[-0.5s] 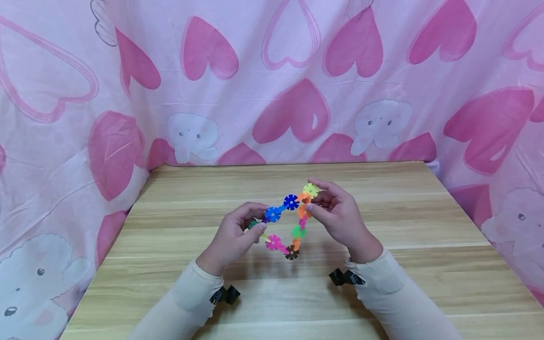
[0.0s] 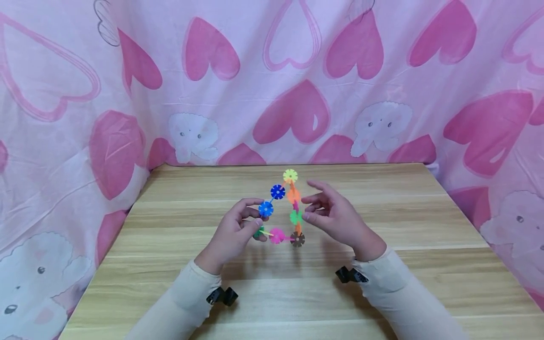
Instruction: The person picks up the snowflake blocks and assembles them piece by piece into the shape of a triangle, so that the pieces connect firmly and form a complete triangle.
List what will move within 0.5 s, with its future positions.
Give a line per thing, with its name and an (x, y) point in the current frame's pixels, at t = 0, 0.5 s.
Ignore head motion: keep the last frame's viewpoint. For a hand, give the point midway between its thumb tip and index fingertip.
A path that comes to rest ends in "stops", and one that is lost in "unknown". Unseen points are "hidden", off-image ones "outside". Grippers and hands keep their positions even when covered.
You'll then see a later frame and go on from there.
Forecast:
right hand: (304, 199) (295, 221)

